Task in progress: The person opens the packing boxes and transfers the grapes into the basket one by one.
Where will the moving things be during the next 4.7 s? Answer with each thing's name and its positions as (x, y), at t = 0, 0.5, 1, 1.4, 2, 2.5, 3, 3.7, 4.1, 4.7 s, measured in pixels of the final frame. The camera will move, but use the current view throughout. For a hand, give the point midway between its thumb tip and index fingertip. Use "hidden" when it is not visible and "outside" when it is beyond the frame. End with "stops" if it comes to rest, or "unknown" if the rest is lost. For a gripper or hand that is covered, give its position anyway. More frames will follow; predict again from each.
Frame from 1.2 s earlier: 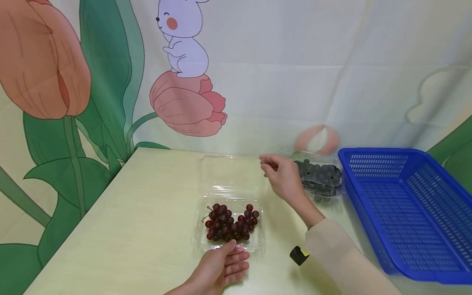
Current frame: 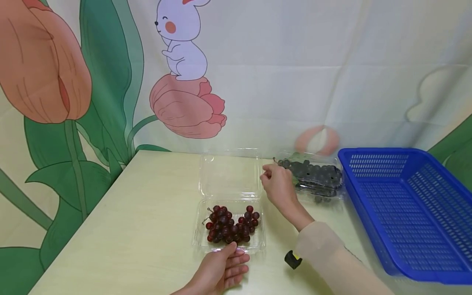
right hand: (254, 169) (254, 173) (254, 179) (253, 179) (253, 188) (253, 190) (253, 191) (252, 190) (252, 189) (256, 200)

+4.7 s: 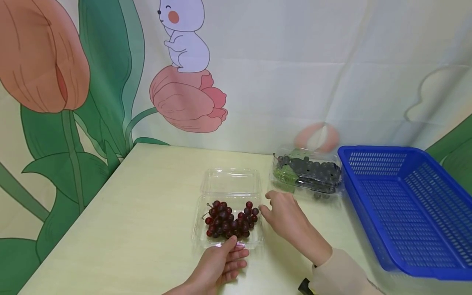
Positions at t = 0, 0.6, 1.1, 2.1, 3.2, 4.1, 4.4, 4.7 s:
left hand: (235, 231) (235, 231) (235, 231) (236, 233) (227, 234) (202, 215) (199, 209) (198, 203)
right hand: (255, 196) (256, 205) (254, 211) (252, 214) stops

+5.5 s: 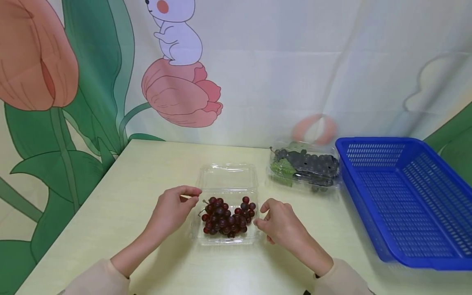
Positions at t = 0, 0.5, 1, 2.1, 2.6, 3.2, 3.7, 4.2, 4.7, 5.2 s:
left hand: (199, 190) (204, 191) (203, 195) (201, 202) (199, 203) (203, 201) (203, 198) (209, 191) stops

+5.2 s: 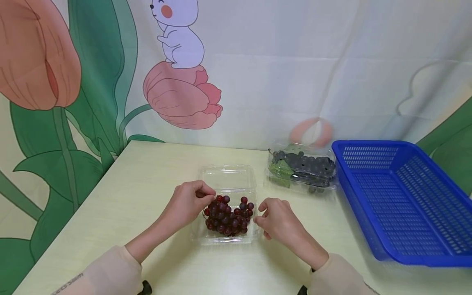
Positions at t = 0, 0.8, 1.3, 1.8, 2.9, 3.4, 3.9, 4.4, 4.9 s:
bunch of red grapes: (227, 217) (228, 212) (227, 208) (223, 204) (205, 192) (190, 180) (176, 176) (177, 177) (183, 172)
left hand: (212, 192) (215, 189) (215, 186) (215, 183) (199, 167) (186, 157) (173, 151) (172, 151) (179, 146)

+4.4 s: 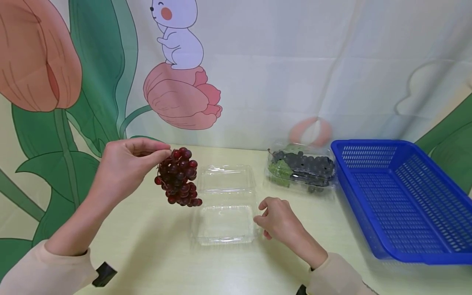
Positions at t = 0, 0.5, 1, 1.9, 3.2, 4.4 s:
clear plastic clamshell box: (225, 204) (225, 204) (225, 204) (229, 214) (258, 240) (289, 243)
bunch of red grapes: (178, 177) (183, 172) (190, 168) (195, 164) (209, 161) (227, 160)
left hand: (173, 152) (179, 146) (186, 142) (192, 137) (204, 135) (222, 135)
right hand: (249, 207) (249, 207) (250, 207) (256, 216) (289, 235) (320, 243)

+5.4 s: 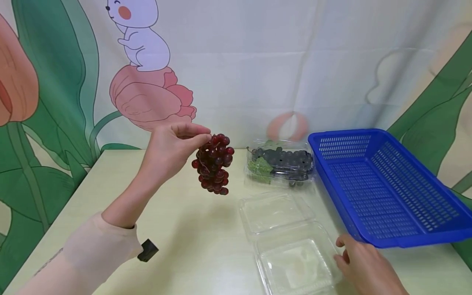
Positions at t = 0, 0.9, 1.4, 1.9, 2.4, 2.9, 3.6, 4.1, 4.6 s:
clear plastic clamshell box: (288, 244) (293, 242) (300, 243) (309, 241) (310, 239) stops
bunch of red grapes: (214, 163) (219, 162) (225, 162) (232, 161) (259, 154) (289, 148) (329, 144) (353, 140) (356, 146)
left hand: (208, 138) (212, 139) (217, 139) (226, 137) (255, 129) (285, 121) (326, 115) (348, 111) (350, 121)
right hand: (319, 239) (325, 243) (332, 247) (339, 251) (341, 250) (341, 249) (342, 247) stops

